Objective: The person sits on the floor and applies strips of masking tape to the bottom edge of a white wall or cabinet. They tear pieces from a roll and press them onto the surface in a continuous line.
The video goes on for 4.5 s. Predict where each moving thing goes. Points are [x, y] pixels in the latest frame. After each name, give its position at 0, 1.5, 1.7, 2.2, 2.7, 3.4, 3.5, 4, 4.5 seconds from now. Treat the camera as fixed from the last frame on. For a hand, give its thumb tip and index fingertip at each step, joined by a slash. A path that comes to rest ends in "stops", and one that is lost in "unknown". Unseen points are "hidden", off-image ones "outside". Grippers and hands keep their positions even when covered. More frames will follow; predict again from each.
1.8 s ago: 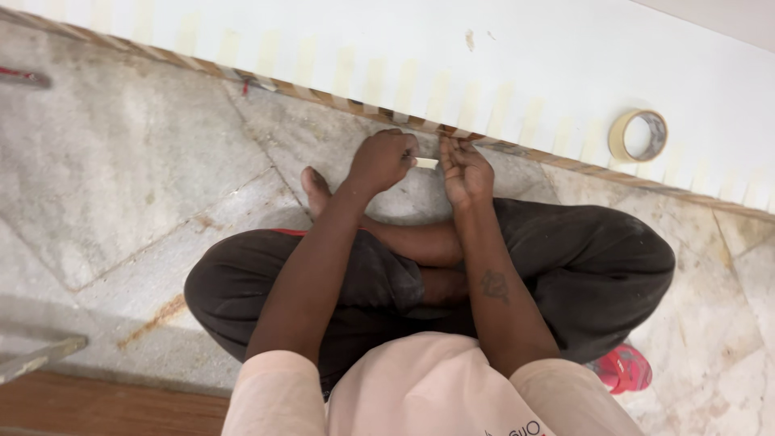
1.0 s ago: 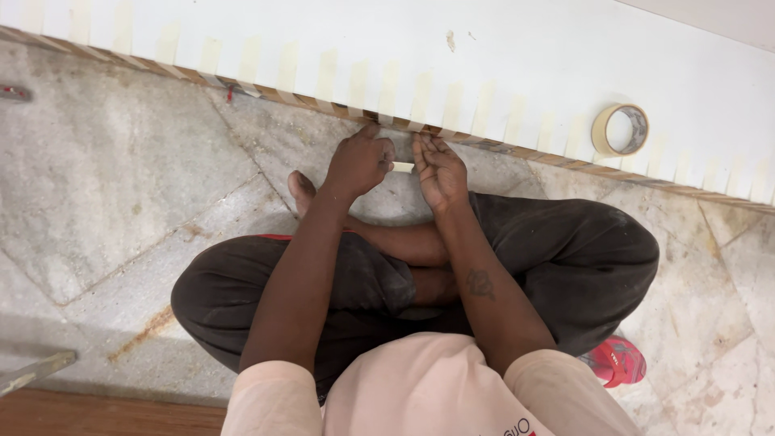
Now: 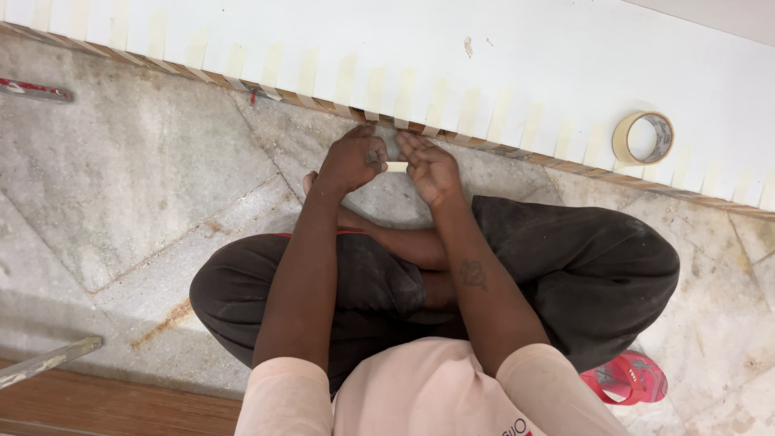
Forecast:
strip of cream masking tape: [396, 167] [403, 168] [413, 173] [363, 158] [354, 135] [361, 133] [364, 141] [415, 168] [407, 153]
left hand: [384, 168]/[380, 162] [392, 168]/[385, 162] [403, 172]/[397, 165] [353, 159]/[349, 154] [343, 139]/[334, 135] [348, 137]/[338, 133] [352, 146]/[344, 140] [410, 168]/[403, 161] [382, 152]/[374, 136]
right hand: [421, 155]/[416, 140] [457, 171]/[465, 176] [441, 165]/[439, 158] [417, 173]/[395, 148] [414, 146]/[411, 143] [344, 149]/[355, 134] [352, 154]/[346, 151] [426, 166]/[426, 165] [434, 160]/[435, 159]

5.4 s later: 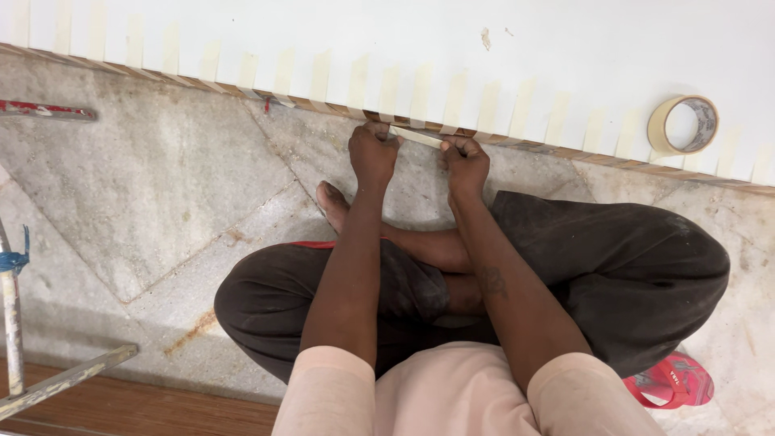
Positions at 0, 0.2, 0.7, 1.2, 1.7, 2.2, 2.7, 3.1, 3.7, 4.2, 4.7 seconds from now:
right hand: [443, 141]/[442, 141] [445, 140]/[444, 138] [447, 138]/[449, 140] [442, 137]/[453, 140] [440, 137]/[451, 143] [442, 135]/[450, 143] [440, 136]/[450, 144] [439, 135]/[447, 144] [443, 137]/[452, 146] [447, 141]/[447, 133] [424, 157]/[426, 129]

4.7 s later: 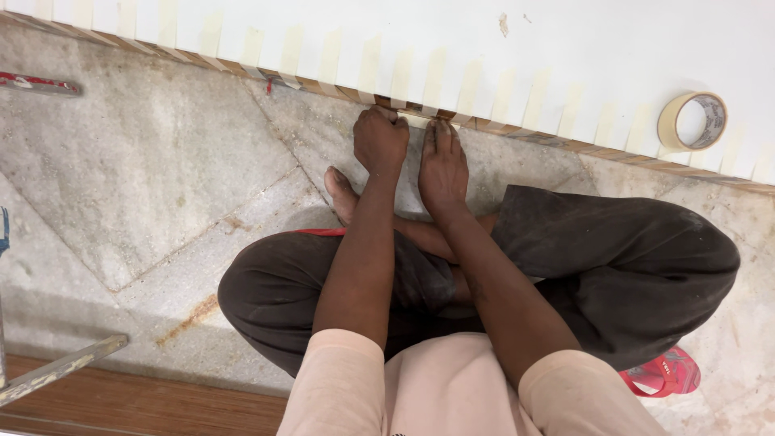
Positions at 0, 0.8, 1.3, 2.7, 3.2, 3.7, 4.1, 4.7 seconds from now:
left hand: [403, 121]/[394, 122] [398, 132]/[398, 118] [410, 146]/[410, 122] [417, 151]/[414, 118] [419, 127]/[417, 118] [420, 125]/[415, 119] stops
right hand: [431, 153]/[434, 124] [426, 156]/[429, 126] [421, 161]/[428, 125] [435, 156]/[432, 124] [439, 155]/[432, 124] [448, 174]/[452, 140] [442, 169]/[449, 133] [477, 152]/[474, 131]

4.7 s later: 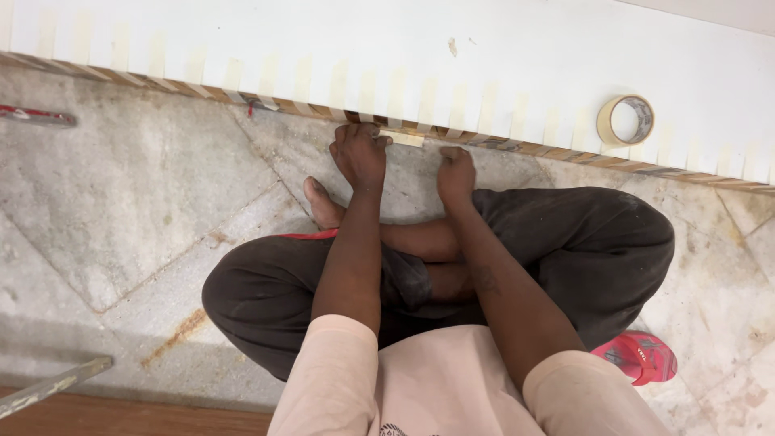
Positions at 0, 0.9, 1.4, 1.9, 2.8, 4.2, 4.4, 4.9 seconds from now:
left hand: [388, 142]/[377, 134] [353, 144]/[345, 138] [374, 163]/[364, 136] [349, 148]/[339, 136] [384, 165]/[377, 148] [410, 177]/[406, 147] [401, 171]/[397, 143] [396, 178]/[392, 147]
right hand: [442, 163]/[438, 146] [417, 178]/[409, 148] [417, 178]/[412, 145] [422, 180]/[409, 149] [427, 174]/[410, 148] [431, 162]/[430, 139] [428, 177]/[424, 142] [423, 163]/[421, 140]

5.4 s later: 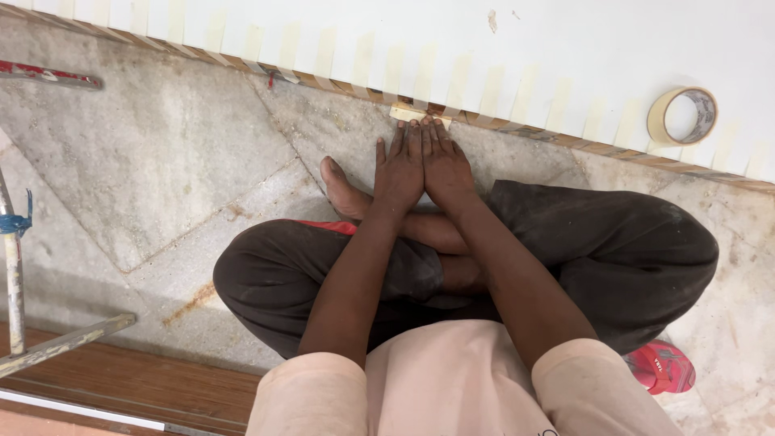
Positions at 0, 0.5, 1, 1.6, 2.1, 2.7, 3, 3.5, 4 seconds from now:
left hand: [417, 157]/[414, 124] [427, 162]/[419, 122] [391, 123]/[381, 112] [399, 112]/[406, 106] [396, 111]/[398, 101] [371, 109]/[370, 106] [401, 124]/[382, 117] [397, 112]/[380, 110] [372, 100]/[367, 100]
right hand: [429, 160]/[425, 125] [457, 146]/[458, 133] [440, 163]/[458, 133] [456, 133]/[457, 120] [445, 127]/[440, 110] [440, 136]/[447, 141] [431, 133]/[442, 155] [410, 118]/[424, 134] [415, 121]/[427, 134]

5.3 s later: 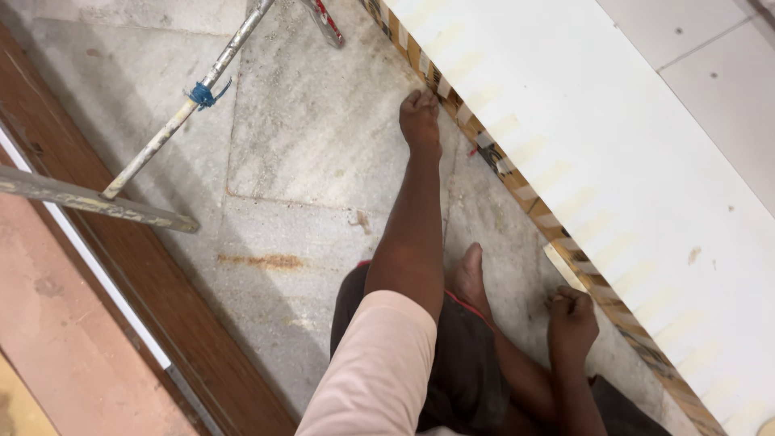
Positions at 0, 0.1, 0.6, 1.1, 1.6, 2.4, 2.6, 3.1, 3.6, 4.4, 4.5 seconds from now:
left hand: [428, 95]/[419, 88] [417, 77]/[410, 70] [383, 21]/[367, 14] [382, 21]/[370, 17] [431, 93]/[419, 80] [514, 187]/[509, 184] [561, 262]/[552, 260] [598, 304]/[597, 300] [624, 346]/[635, 340] [649, 379]/[686, 374] [648, 380]/[686, 375]
right hand: [561, 296]/[562, 289] [543, 279]/[541, 273] [473, 213]/[477, 203] [473, 217]/[473, 204] [481, 216]/[480, 204] [541, 261]/[546, 254] [599, 314]/[605, 312] [598, 323]/[609, 316] outside [687, 400]/[693, 392] [693, 405]/[699, 399]

